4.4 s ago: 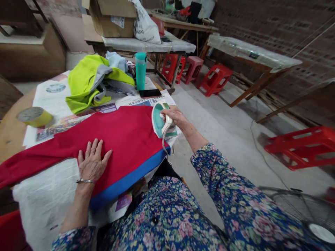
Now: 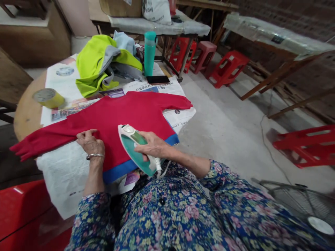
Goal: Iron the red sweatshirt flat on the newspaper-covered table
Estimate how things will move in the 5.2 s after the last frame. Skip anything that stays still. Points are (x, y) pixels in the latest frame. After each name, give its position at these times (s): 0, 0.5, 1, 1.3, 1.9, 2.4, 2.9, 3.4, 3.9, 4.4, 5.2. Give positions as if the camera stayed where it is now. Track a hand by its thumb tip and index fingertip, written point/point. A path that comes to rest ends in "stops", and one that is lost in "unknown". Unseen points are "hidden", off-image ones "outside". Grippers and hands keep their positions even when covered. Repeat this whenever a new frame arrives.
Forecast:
green and white iron: (139, 149) (169, 137) (169, 140) (171, 122) (161, 102) (163, 118) (149, 103) (143, 103) (127, 111) stops
right hand: (134, 151)/(135, 146) (166, 135)/(169, 132) (167, 140)/(167, 136) (169, 122)/(170, 119) (155, 99)/(158, 94) (161, 118)/(161, 116) (142, 103)/(144, 97) (139, 102)/(138, 97) (127, 114)/(124, 109) (123, 107)/(124, 100) (118, 108)/(123, 102)

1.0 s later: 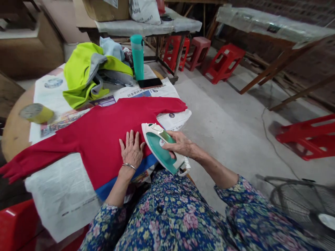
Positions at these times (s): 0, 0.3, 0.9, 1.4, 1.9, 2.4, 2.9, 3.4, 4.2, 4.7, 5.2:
green and white iron: (163, 148) (165, 128) (154, 107) (156, 125) (141, 110) (134, 110) (118, 121) (121, 116) (120, 118) (131, 126) (103, 138)
left hand: (141, 141)/(138, 132) (147, 144)/(140, 133) (152, 151)/(143, 136) (152, 153)/(143, 137) (152, 153)/(143, 138) (153, 154)/(145, 138) (154, 153)/(146, 138) (153, 153)/(146, 137) (153, 151)/(146, 138) (124, 150)/(126, 146) (86, 154)/(82, 143)
right hand: (162, 148)/(161, 144) (162, 128)/(163, 125) (147, 104)/(150, 100) (154, 125)/(154, 122) (134, 110)/(135, 104) (130, 110)/(129, 105) (117, 123)/(114, 119) (115, 116)/(114, 109) (110, 118)/(113, 111) (125, 126)/(124, 122) (91, 140)/(92, 134)

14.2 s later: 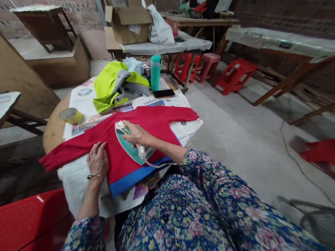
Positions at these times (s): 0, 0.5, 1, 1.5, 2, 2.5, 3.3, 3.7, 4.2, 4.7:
green and white iron: (132, 142) (128, 136) (140, 152) (127, 133) (140, 149) (156, 121) (161, 122) (157, 116) (166, 130) (159, 119)
right hand: (120, 137)/(119, 127) (117, 129)/(115, 125) (130, 149)/(125, 134) (115, 128)/(114, 122) (129, 145)/(125, 129) (146, 114)/(146, 101) (154, 114)/(152, 105) (148, 107)/(147, 101) (158, 124)/(155, 113) (149, 112)/(149, 103)

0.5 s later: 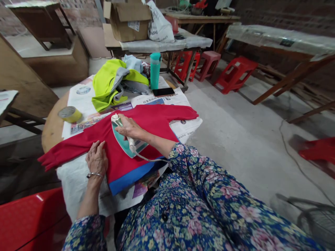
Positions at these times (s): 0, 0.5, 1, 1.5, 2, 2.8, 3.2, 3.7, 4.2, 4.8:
green and white iron: (127, 135) (139, 151) (127, 132) (139, 148) (156, 120) (160, 121) (156, 114) (165, 129) (158, 118) (161, 123)
right hand: (116, 128)/(114, 124) (129, 148)/(124, 133) (114, 127)/(113, 121) (128, 144)/(124, 128) (146, 113)/(146, 99) (154, 113)/(151, 104) (147, 106)/(146, 100) (158, 123)/(154, 112) (148, 111)/(148, 102) (153, 116)/(150, 110)

